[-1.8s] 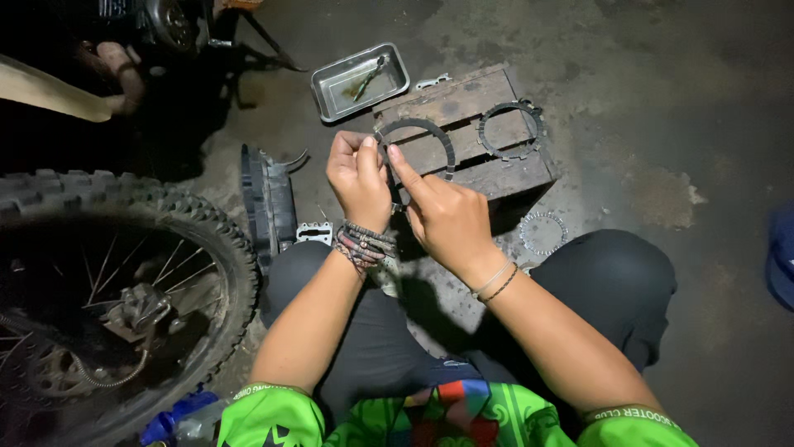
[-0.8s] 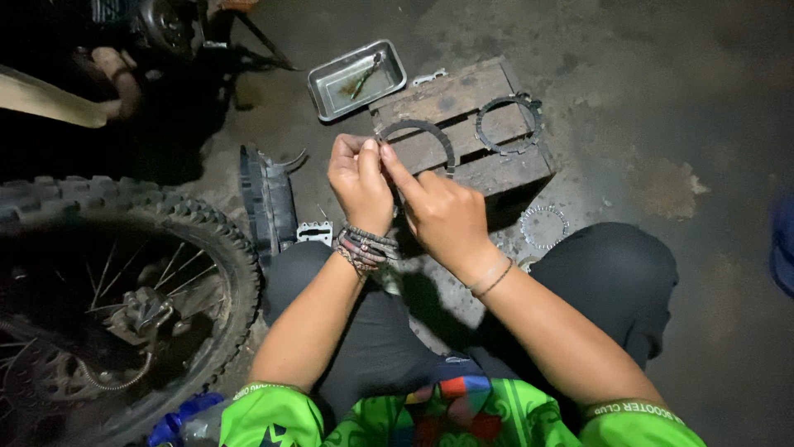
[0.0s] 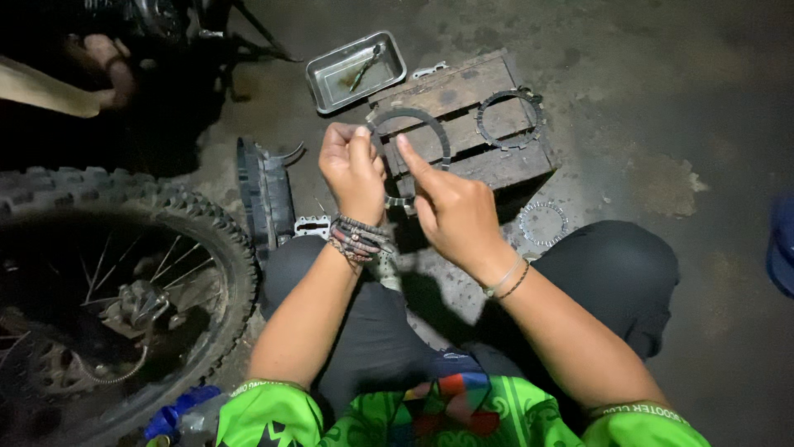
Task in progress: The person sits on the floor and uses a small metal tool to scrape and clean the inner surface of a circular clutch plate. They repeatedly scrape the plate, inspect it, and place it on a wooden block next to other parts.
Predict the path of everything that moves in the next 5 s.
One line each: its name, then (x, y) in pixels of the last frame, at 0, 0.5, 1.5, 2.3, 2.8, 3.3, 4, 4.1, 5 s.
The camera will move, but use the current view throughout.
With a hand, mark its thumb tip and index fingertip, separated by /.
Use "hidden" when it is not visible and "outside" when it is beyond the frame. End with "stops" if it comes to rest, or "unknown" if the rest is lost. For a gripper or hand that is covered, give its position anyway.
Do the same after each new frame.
left hand: (361, 129)/(364, 135) (374, 133)/(377, 139) (379, 134)/(383, 142) (367, 130)/(373, 139) (380, 136)/(385, 142) (377, 135)/(382, 141) (378, 134)/(383, 140) (377, 134)/(383, 140) (374, 126)/(378, 131)
right hand: (423, 193)/(396, 142) (423, 189)/(394, 142) (428, 182)/(392, 141) (425, 191)/(397, 142) (423, 186)/(396, 138) (422, 184)/(392, 140) (420, 190)/(392, 137) (425, 191)/(396, 143) (454, 180)/(436, 120)

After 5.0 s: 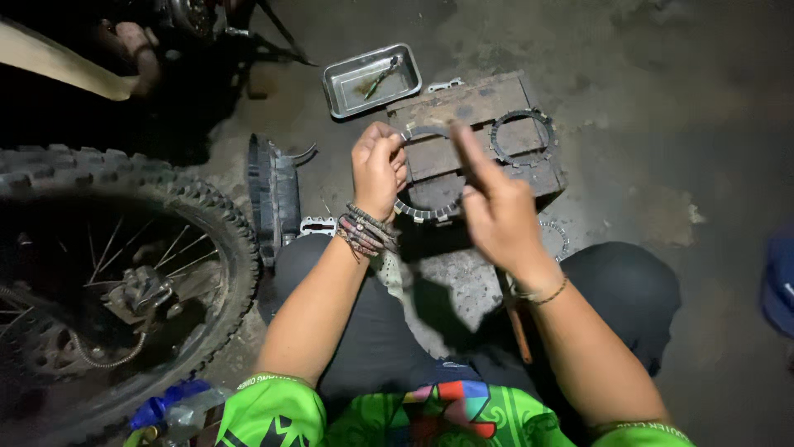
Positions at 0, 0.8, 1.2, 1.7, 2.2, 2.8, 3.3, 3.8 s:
circular clutch plate with tabs: (431, 171) (436, 206) (447, 110) (428, 115) (398, 109) (410, 116) (395, 111) (382, 106)
thin rusty metal blade: (506, 292) (492, 172) (509, 169) (498, 167) (515, 162) (526, 159) (527, 152) (539, 162)
left hand: (395, 133)/(399, 138) (432, 159)/(435, 157) (458, 159)/(450, 156) (449, 153)/(450, 161) (432, 139)/(435, 155) (443, 146)/(443, 161) (430, 142)/(433, 159) (418, 137)/(422, 152)
right hand: (473, 190)/(461, 131) (448, 168)/(458, 177) (502, 112)/(501, 124) (479, 129)/(480, 138) (474, 131)/(476, 160) (464, 140)/(474, 150) (467, 139)/(486, 152) (484, 131)/(499, 158)

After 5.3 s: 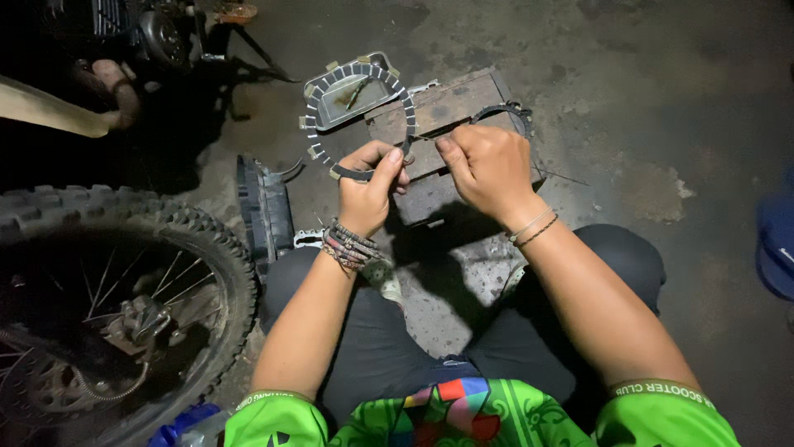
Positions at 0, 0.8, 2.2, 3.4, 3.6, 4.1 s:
circular clutch plate with tabs: (360, 120) (388, 133) (386, 133) (369, 128) (390, 135) (380, 131)
thin rusty metal blade: (500, 159) (478, 168) (478, 164) (500, 152) (476, 161) (478, 157)
left hand: (400, 149)/(407, 165) (424, 161)/(425, 176) (424, 161)/(427, 173) (408, 151)/(413, 167) (420, 157)/(423, 174) (416, 156)/(418, 174)

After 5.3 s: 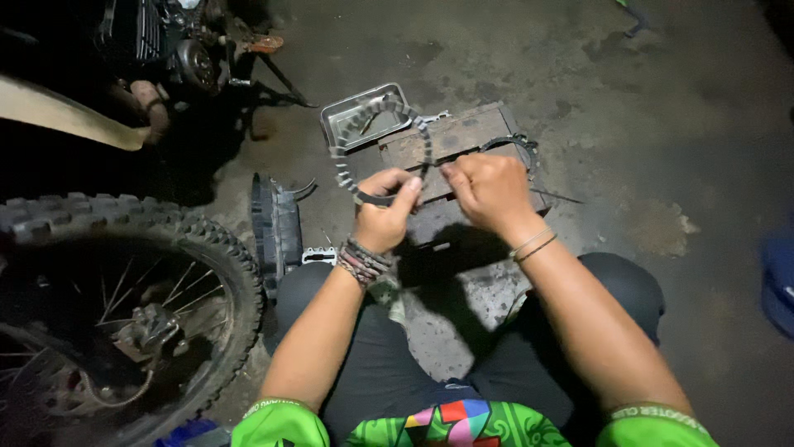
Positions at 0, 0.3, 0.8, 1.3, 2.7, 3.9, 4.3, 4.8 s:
circular clutch plate with tabs: (382, 151) (366, 145) (373, 149) (395, 157) (378, 154) (382, 154) (358, 146) (372, 152)
thin rusty metal blade: (502, 181) (515, 179) (500, 183) (484, 187) (489, 175) (500, 179) (516, 181) (499, 177)
left hand: (419, 177)/(421, 196) (405, 169)/(412, 186) (409, 172)/(413, 187) (429, 179)/(430, 199) (417, 177)/(422, 196) (422, 177)/(424, 195) (397, 169)/(403, 184) (411, 174)/(416, 191)
right hand: (451, 164)/(459, 192) (454, 166)/(474, 182) (449, 167)/(466, 188) (440, 172)/(463, 189) (444, 172)/(464, 180) (441, 169)/(465, 186) (453, 165)/(475, 184) (448, 169)/(472, 180)

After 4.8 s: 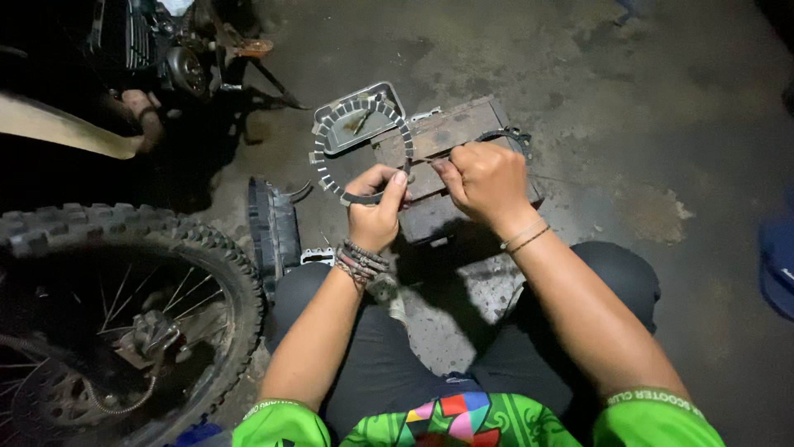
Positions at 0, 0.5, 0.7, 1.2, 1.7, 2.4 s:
circular clutch plate with tabs: (362, 149) (347, 144) (360, 148) (368, 154) (360, 147) (371, 151)
thin rusty metal blade: (490, 169) (495, 169) (489, 167) (488, 171) (492, 171) (506, 171)

